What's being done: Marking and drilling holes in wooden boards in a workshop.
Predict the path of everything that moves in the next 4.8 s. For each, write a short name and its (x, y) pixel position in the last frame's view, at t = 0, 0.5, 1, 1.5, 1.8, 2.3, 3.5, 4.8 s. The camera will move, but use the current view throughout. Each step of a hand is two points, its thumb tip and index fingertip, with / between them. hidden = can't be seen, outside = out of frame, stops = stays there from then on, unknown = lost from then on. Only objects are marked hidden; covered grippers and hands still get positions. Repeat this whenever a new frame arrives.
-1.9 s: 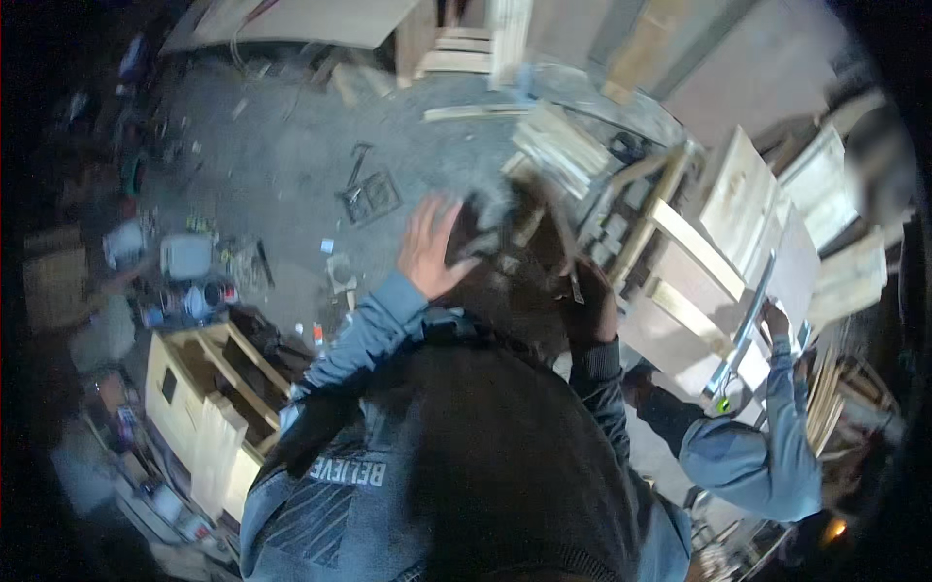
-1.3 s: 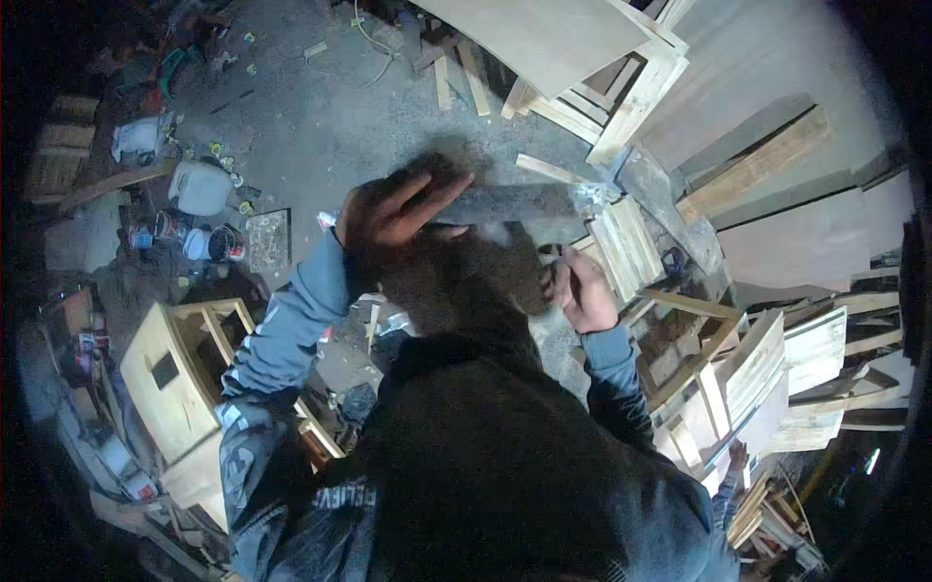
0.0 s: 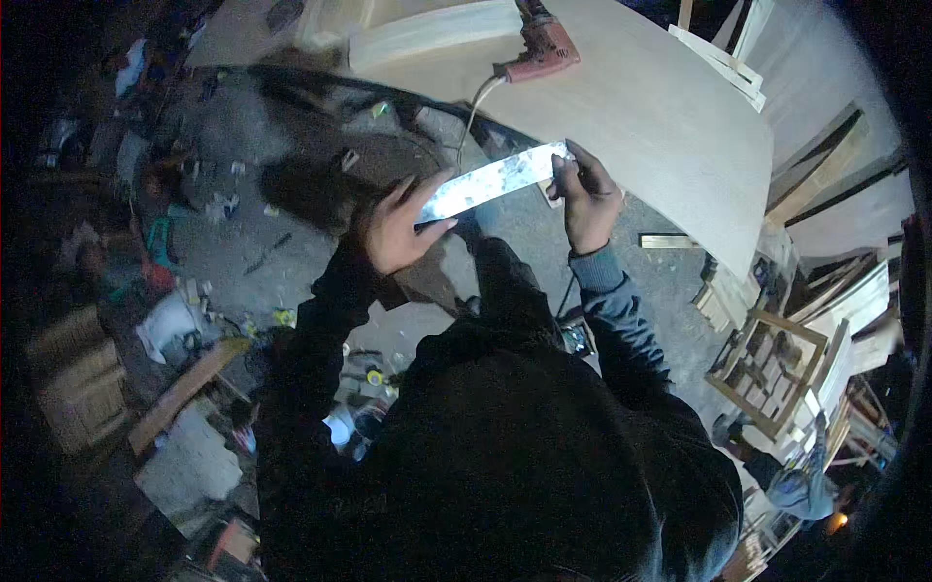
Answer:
steel try square with orange handle: (484, 185) (445, 59) (467, 58) (468, 58) (469, 54) (462, 45) (451, 15) outside
red corded electric drill: (542, 44) (542, 44) (542, 44) (542, 44) (542, 44) (542, 44) (562, 40) (564, 42)
short pale wooden board: (434, 25) (434, 25) (434, 25) (434, 25) (434, 25) (458, 17) outside outside
short pale wooden board: (440, 41) (440, 41) (440, 41) (440, 41) (440, 41) (440, 41) (440, 41) (452, 92)
left hand: (449, 223)/(451, 176) (411, 90)/(418, 65) (431, 81)/(441, 58) (423, 90)/(444, 61) (417, 89)/(442, 62) (420, 71)/(439, 58) (415, 40)/(423, 29) (444, 96)/(448, 76)
right hand: (560, 161)/(563, 144) (521, 66)/(526, 61) (523, 72)/(532, 73) (525, 72)/(532, 70) (524, 58)/(530, 57) (521, 46)/(528, 45) (526, 29)/(528, 35) (601, 74)/(582, 64)

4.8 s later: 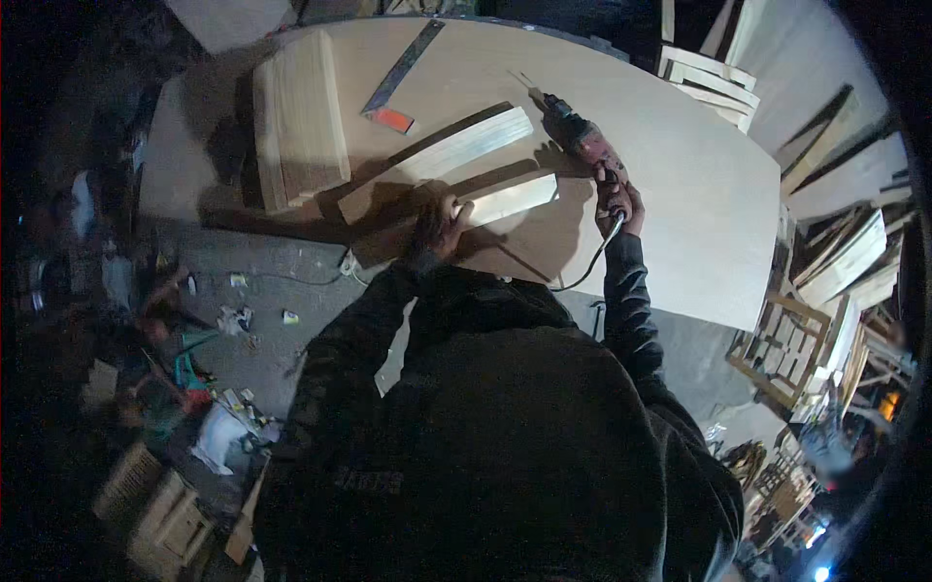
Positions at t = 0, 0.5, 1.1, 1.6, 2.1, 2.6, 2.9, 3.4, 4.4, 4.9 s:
red corded electric drill: (590, 145) (604, 224) (611, 260) (626, 314) (566, 510) (514, 409) (519, 403) (531, 402) (519, 385) (524, 363)
short pale wooden board: (440, 157) (440, 157) (443, 153) (467, 232) (521, 267) (524, 257) (521, 252) (524, 252) stops
short pale wooden board: (469, 211) (468, 186) (457, 195) (463, 243) (481, 255) (472, 266) stops
left hand: (465, 223)/(464, 200) (464, 190)/(463, 170) (450, 160)/(443, 149) (448, 252)/(482, 214) (466, 252)/(517, 235) (463, 272)/(502, 253) (458, 277)/(497, 257) (460, 274)/(500, 256) (474, 267)/(499, 260) (481, 261)/(498, 259)
right hand: (631, 181)/(608, 165) (621, 274)/(605, 253) (610, 304)/(601, 279) (618, 361)/(615, 340) (500, 532)/(519, 521) (476, 474)/(541, 440) (487, 460)/(550, 430) (504, 452)/(560, 422) (515, 432)/(553, 406) (508, 406)/(552, 385)

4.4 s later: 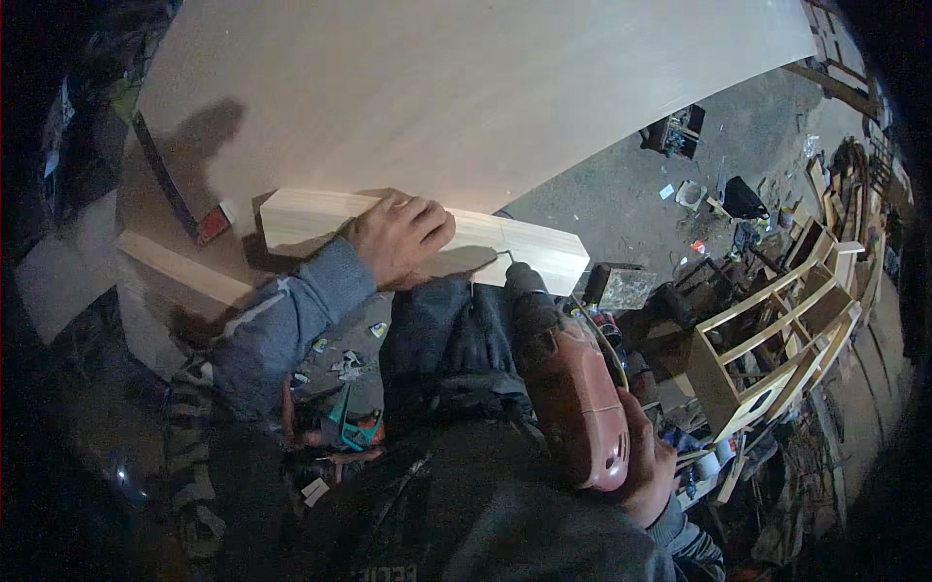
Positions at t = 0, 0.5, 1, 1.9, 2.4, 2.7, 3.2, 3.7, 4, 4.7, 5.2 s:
red corded electric drill: (568, 384) (555, 361) (587, 402) (621, 405) (601, 409) (589, 392) (575, 369) (593, 384) (634, 451) (638, 408) (637, 401)
short pale wooden board: (431, 221) (434, 216) (435, 208) (436, 211) (431, 209) (426, 211) (428, 211) (436, 207) (437, 192) (447, 117) (446, 128)
short pale wooden board: (425, 249) (427, 242) (430, 231) (430, 232) (429, 234) (422, 238) (424, 237) (431, 227) (433, 209) (444, 135) (443, 145)
left hand: (428, 247)/(444, 218) (429, 233)/(443, 214) (436, 242)/(452, 205) (428, 261)/(453, 205) (434, 255)/(454, 212) (434, 252)/(455, 218) (438, 242)/(455, 216) (440, 231)/(460, 200) (432, 241)/(465, 184) (452, 158)/(456, 80) (451, 157)/(454, 89)
right hand: (585, 455)/(620, 394) (565, 427)/(608, 363) (583, 474)/(633, 407) (614, 471)/(659, 402) (605, 465)/(644, 409) (599, 464)/(643, 390) (586, 432)/(624, 366) (602, 446)/(637, 396) (633, 510)/(666, 452) (649, 460)/(670, 424) (652, 453)/(667, 431)

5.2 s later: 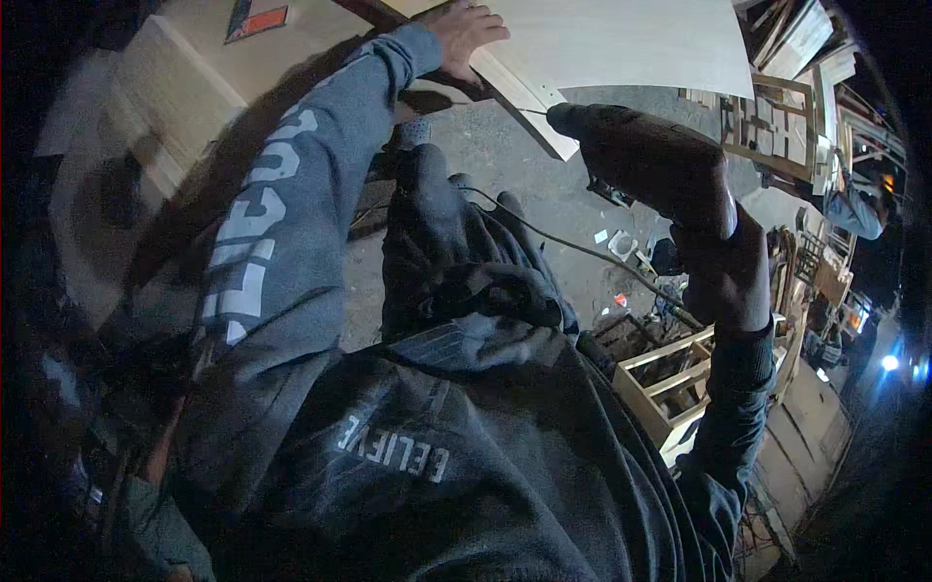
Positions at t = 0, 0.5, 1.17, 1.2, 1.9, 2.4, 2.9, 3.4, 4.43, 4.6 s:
red corded electric drill: (655, 163) (655, 170) (670, 151) (669, 151) (634, 204) (620, 200) (609, 211) (597, 197) (643, 228) (634, 224)
left hand: (477, 76)/(506, 28) (466, 87)/(502, 36) (458, 84)/(494, 40) (456, 84)/(493, 40) (460, 100)/(493, 52) (470, 111)/(497, 60) (468, 112)/(495, 65) (470, 114)/(495, 66) (471, 109)/(499, 56) (471, 109)/(499, 57)
right hand: (680, 226)/(683, 214) (683, 225)/(681, 212) (704, 200)/(700, 190) (704, 199)/(700, 189) (653, 266)/(667, 214) (636, 265)/(657, 203) (627, 284)/(644, 218) (619, 264)/(634, 201) (652, 309)/(674, 242) (646, 303)/(668, 236)

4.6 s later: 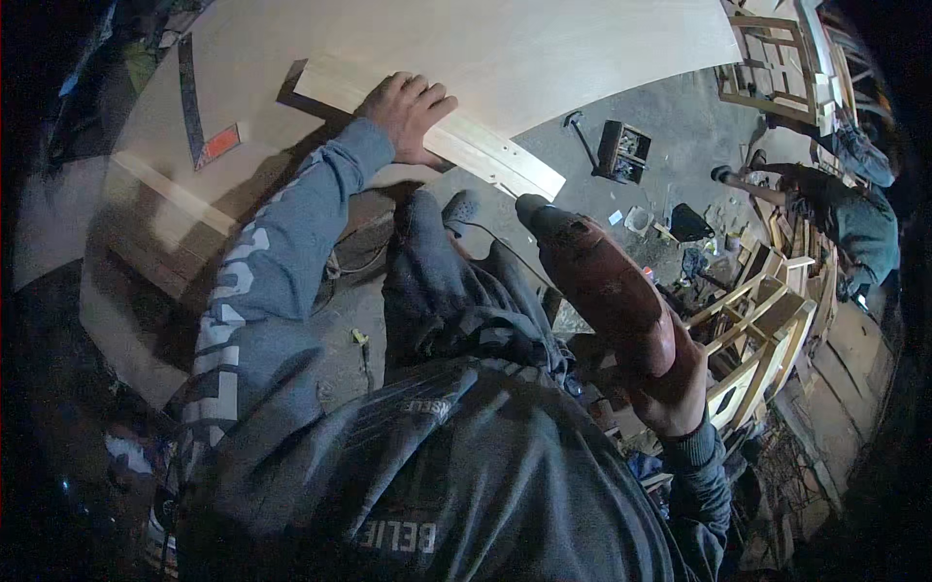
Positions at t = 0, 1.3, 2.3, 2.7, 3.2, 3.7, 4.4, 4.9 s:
red corded electric drill: (604, 288) (578, 267) (558, 250) (661, 317) (604, 331) (589, 298) (584, 300) (569, 331)
short pale wooden board: (440, 112) (433, 120) (436, 115) (438, 115) (433, 111) (394, 104) (390, 84) (385, 91)
short pale wooden board: (430, 132) (422, 143) (423, 137) (427, 137) (416, 123) (380, 125) (372, 103) (369, 109)
left hand: (439, 162)/(451, 100) (442, 170)/(449, 114) (444, 166)/(447, 107) (450, 157)/(432, 84) (439, 69)/(415, 60) (397, 152)/(404, 132) (474, 184)/(480, 120) (384, 155)/(429, 113)
right hand: (616, 371)/(642, 293) (601, 332)/(619, 244) (587, 332)/(605, 248) (650, 388)/(666, 352) (596, 363)/(607, 353) (588, 334)/(605, 318) (581, 337)/(593, 316) (570, 414)/(612, 353)

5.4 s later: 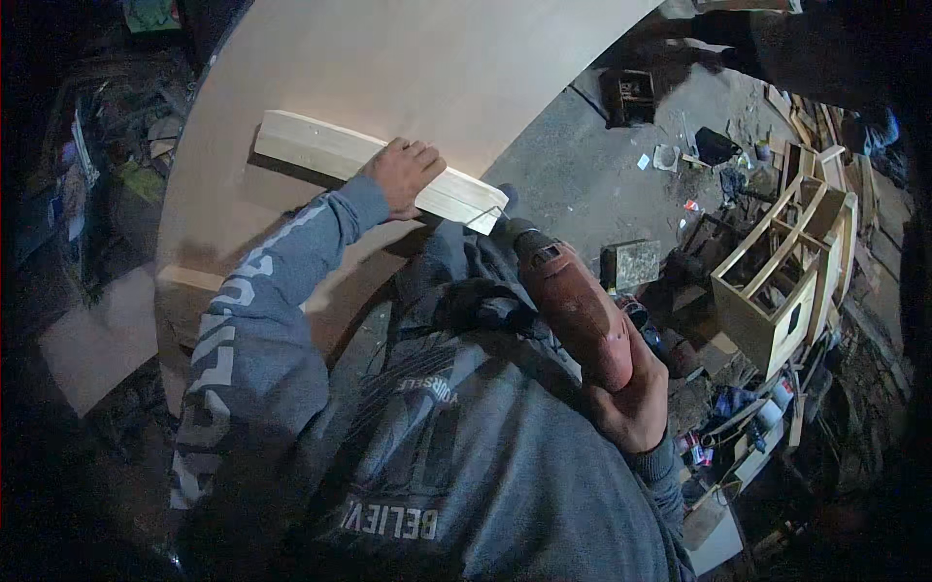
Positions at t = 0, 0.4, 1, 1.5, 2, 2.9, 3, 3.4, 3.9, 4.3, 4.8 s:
red corded electric drill: (577, 308) (582, 305) (561, 310) (565, 301) (561, 292) (592, 314) (587, 308) (585, 297) (568, 297) (559, 286) (539, 269)
right hand: (593, 385)/(615, 310) (596, 383)/(617, 310) (578, 381)/(608, 299) (593, 361)/(610, 289) (590, 345)/(601, 276) (615, 394)/(634, 309) (610, 385)/(626, 305) (612, 372)/(622, 301) (586, 361)/(610, 284) (591, 347)/(602, 271) (568, 319)/(574, 256)

